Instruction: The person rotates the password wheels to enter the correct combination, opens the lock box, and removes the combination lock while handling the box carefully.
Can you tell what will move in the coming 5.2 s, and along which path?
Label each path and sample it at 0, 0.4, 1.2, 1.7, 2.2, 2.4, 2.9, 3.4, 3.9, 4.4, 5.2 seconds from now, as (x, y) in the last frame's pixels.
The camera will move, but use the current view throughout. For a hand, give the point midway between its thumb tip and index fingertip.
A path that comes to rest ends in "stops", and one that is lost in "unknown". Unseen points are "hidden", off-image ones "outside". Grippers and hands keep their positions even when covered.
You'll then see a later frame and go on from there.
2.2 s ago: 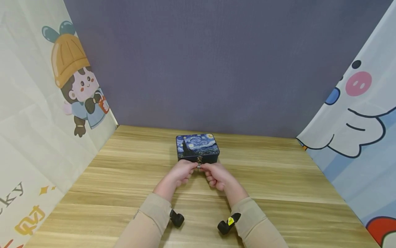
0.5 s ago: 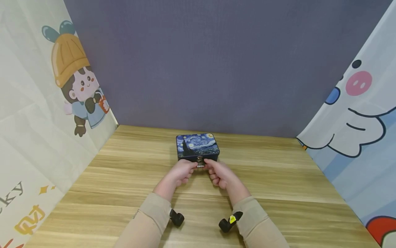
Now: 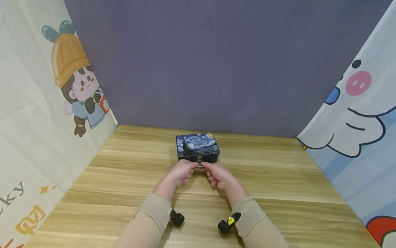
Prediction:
right hand: (202, 169) (202, 170) (202, 170) (202, 170) (202, 170) (205, 168) (211, 166) (211, 167) (208, 171) stops

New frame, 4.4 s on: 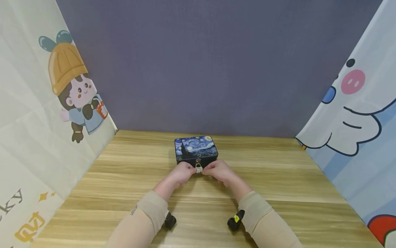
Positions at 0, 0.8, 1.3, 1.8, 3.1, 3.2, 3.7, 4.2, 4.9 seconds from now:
right hand: (204, 174) (204, 174) (206, 171) (206, 171) (205, 172) (205, 172) (205, 172) (208, 169) (210, 165)

